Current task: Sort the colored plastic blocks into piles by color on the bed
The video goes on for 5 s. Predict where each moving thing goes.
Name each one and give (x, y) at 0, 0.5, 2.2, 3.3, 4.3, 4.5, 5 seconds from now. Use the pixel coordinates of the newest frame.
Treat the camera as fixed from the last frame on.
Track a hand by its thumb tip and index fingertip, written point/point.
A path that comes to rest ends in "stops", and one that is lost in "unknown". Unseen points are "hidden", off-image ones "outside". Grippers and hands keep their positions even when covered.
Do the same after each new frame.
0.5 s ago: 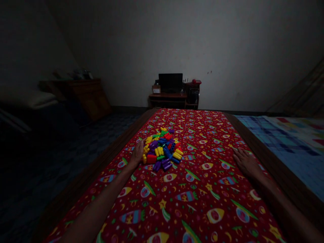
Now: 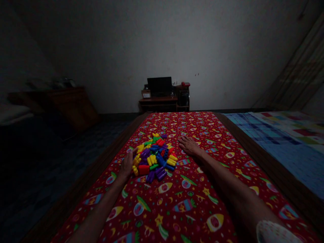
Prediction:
pile of colored plastic blocks: (154, 158) (156, 157) (182, 163) (199, 152) (189, 148) (192, 146) (188, 149)
left hand: (132, 152)/(138, 150) (134, 152)/(140, 149) (175, 128)/(178, 133) (194, 158)/(195, 145) (178, 170)/(174, 146) (185, 163)/(181, 141) (160, 145)/(163, 142)
right hand: (180, 145)/(178, 140) (218, 147)/(217, 142) (218, 151)/(216, 145) (218, 151)/(216, 145) (218, 151)/(216, 145) (218, 151)/(216, 145) (221, 149)/(217, 150)

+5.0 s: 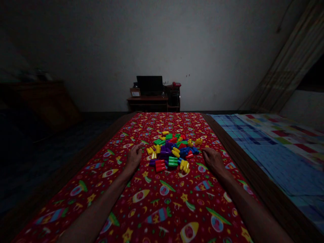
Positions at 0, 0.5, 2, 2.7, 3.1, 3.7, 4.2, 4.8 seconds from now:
yellow plastic block: (198, 142) (199, 142) (213, 132) (214, 133) (206, 135) (205, 135) (205, 135) hidden
yellow plastic block: (191, 143) (191, 143) (187, 144) (201, 132) (201, 132) (201, 132) (201, 132) hidden
yellow plastic block: hidden hidden (176, 151) (176, 151) (176, 151) (176, 151) (176, 151) (190, 134)
left hand: (141, 149)/(144, 145) (144, 150)/(148, 150) stops
right hand: (204, 152)/(200, 153) (205, 144)/(205, 139) (187, 147)/(191, 150) (216, 134)/(218, 132) (211, 135)/(208, 133) (177, 142)/(173, 138) (181, 145)/(176, 142) (194, 133)/(192, 136)

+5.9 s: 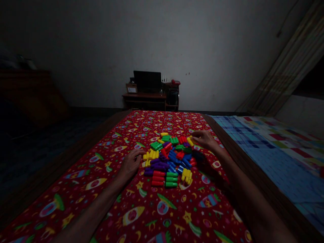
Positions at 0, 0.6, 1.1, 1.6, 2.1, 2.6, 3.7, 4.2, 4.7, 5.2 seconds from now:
bunch of yellow plastic blocks: (150, 157) (150, 157) (152, 156) (157, 158) (202, 138) hidden hidden hidden hidden hidden
yellow plastic block: hidden hidden hidden hidden (141, 174) (144, 170) (203, 140) hidden hidden hidden
yellow plastic block: hidden hidden hidden hidden hidden hidden (186, 143) (190, 137) (201, 139) hidden
left hand: (140, 155)/(145, 155) (142, 155)/(147, 153) (150, 159)/(150, 157) (150, 164)/(156, 158) (143, 161)/(147, 154) (147, 159)/(144, 162) (148, 156)/(149, 156) (148, 158)/(151, 158) stops
right hand: (193, 138)/(189, 138) (191, 137)/(187, 137) (163, 161)/(156, 159) (161, 159)/(157, 158) (203, 135)/(202, 140) (189, 135)/(186, 137) (208, 134)/(207, 130) (188, 138)/(187, 135) (201, 133)/(200, 134) (181, 174)/(177, 170)

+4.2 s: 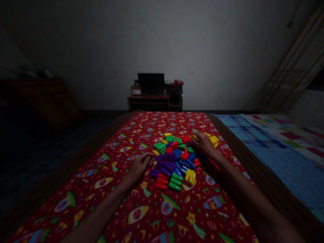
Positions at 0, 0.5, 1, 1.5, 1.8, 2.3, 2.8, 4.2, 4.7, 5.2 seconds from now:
yellow plastic block: (194, 137) (205, 139) hidden hidden hidden hidden hidden hidden hidden hidden
yellow three-prong plastic block: (191, 176) (191, 176) (191, 176) (191, 176) (193, 184) (171, 158) (218, 129) hidden hidden hidden
yellow plastic block: (156, 153) (156, 153) (156, 153) (156, 153) (156, 153) (156, 153) (153, 151) (167, 153) (208, 131) hidden
left hand: (152, 158)/(155, 158) (152, 157)/(155, 158) (153, 158)/(156, 158) (151, 156)/(154, 156) (189, 196)/(198, 187) (169, 159)/(168, 152) (152, 153)/(153, 144) (171, 165)/(167, 147) (158, 154)/(161, 153) (152, 152)/(157, 152)
right hand: (192, 138)/(190, 135) (205, 133)/(204, 134) (185, 174)/(181, 171) (178, 162)/(173, 153) (181, 150)/(177, 145) (175, 162)/(169, 159) (220, 131)/(219, 129) (165, 161)/(160, 151) (208, 134)/(208, 130) (195, 136)/(193, 136)

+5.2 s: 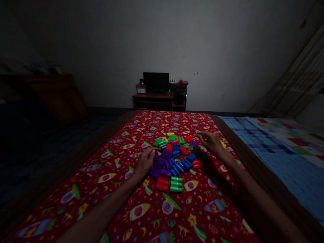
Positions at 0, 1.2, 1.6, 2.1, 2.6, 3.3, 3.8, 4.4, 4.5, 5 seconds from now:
yellow plastic block: (171, 134) (209, 131) (217, 136) hidden hidden hidden hidden hidden hidden hidden
yellow plastic block: (165, 140) (165, 140) (165, 140) (165, 140) (192, 138) (222, 135) (222, 143) (231, 153) (230, 152) (228, 149)
right hand: (199, 137)/(196, 137) (212, 130)/(209, 126) (222, 137)/(218, 134) (212, 125)/(208, 124) unknown

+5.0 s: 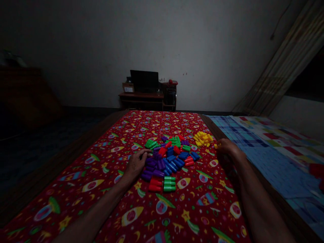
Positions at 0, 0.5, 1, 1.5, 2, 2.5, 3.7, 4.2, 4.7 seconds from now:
pile of colored plastic blocks: (168, 162) (168, 162) (168, 162) (165, 162) (163, 165) (159, 179) (152, 197) stops
red plastic block: hidden hidden hidden hidden hidden hidden (161, 155) (178, 144) (183, 140)
left hand: (147, 153)/(151, 152) (147, 153)/(151, 153) (147, 153)/(151, 153) (142, 151)/(146, 147) (136, 150)/(136, 143) (141, 146)/(145, 140) (137, 146)/(145, 154) stops
right hand: (217, 151)/(217, 150) (218, 147)/(215, 144) (219, 146)/(217, 146) (181, 144)/(179, 139) (179, 130)/(179, 137) (152, 159)/(147, 153) (162, 158)/(159, 154) (173, 146)/(172, 141) (164, 170)/(158, 166)

